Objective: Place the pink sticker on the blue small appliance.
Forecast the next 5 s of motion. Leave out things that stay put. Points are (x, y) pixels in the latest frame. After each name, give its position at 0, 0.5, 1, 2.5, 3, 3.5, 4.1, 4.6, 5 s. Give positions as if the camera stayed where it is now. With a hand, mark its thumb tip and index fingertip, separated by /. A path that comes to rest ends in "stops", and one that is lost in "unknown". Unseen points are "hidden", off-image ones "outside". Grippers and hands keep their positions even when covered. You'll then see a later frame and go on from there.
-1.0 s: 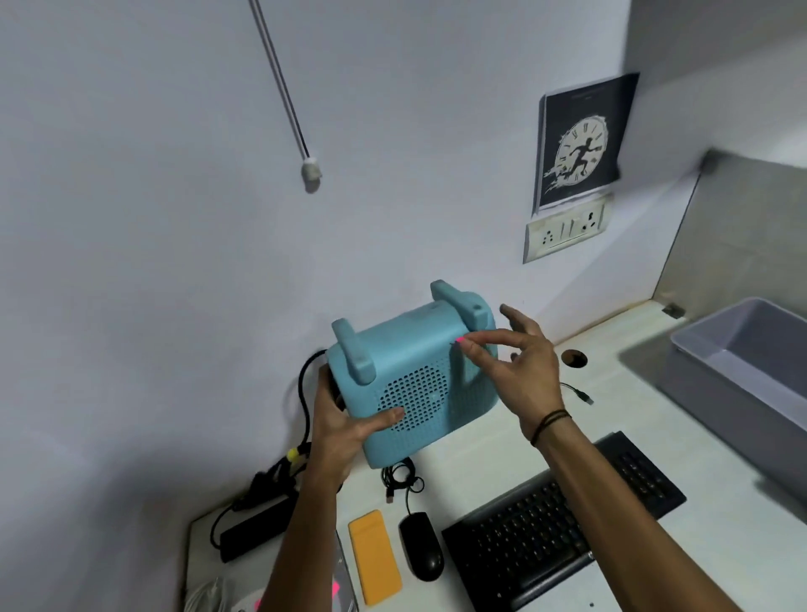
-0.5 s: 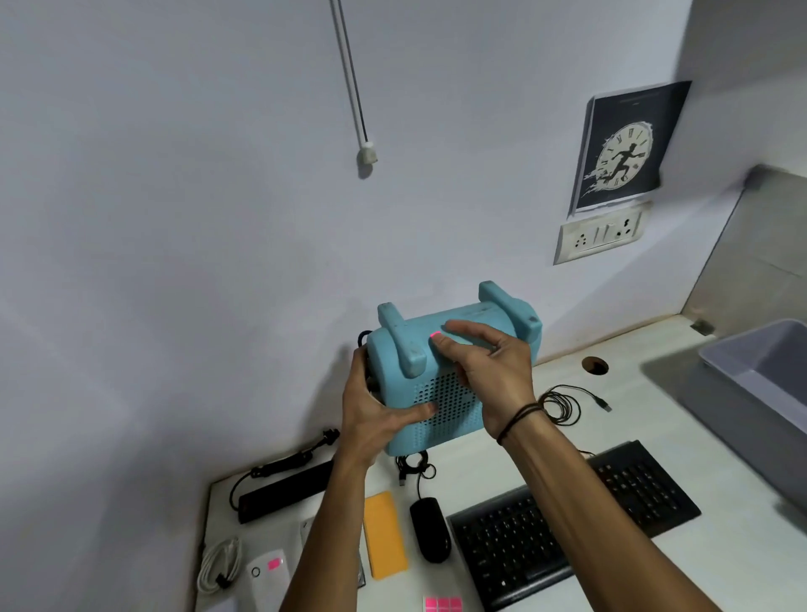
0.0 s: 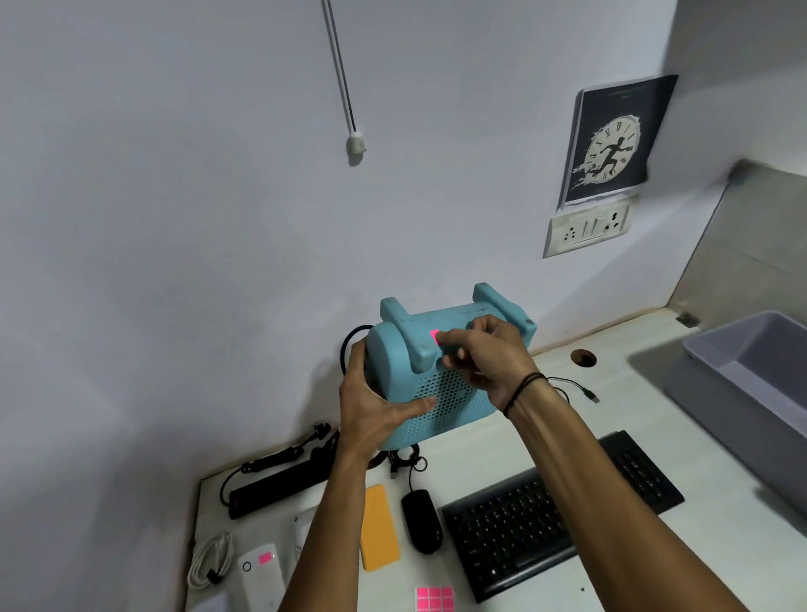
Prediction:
blue fan heater: (439, 372) (432, 382) (429, 370) (406, 321) (429, 355) (451, 389) (467, 366) (471, 378) (472, 380)
left hand: (438, 401)/(388, 343) (435, 409)/(384, 343) (432, 407)/(428, 350) (367, 356)/(359, 325) unknown
right hand: (436, 336)/(476, 333) (449, 309)/(471, 332) (417, 308)/(431, 298) (488, 286)/(472, 308) unknown

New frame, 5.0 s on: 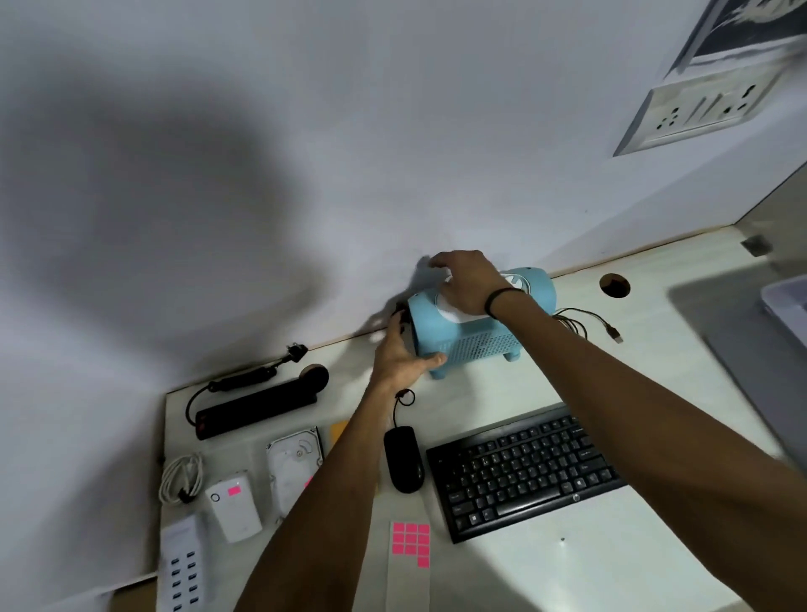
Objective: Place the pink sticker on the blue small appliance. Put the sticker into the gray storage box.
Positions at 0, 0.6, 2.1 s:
white sheet of pink stickers: (409, 570) (408, 610) (787, 589)
left hand: (447, 362)/(407, 312) (395, 559)/(399, 548) outside
right hand: (447, 287)/(433, 269) (418, 564)/(420, 552) outside

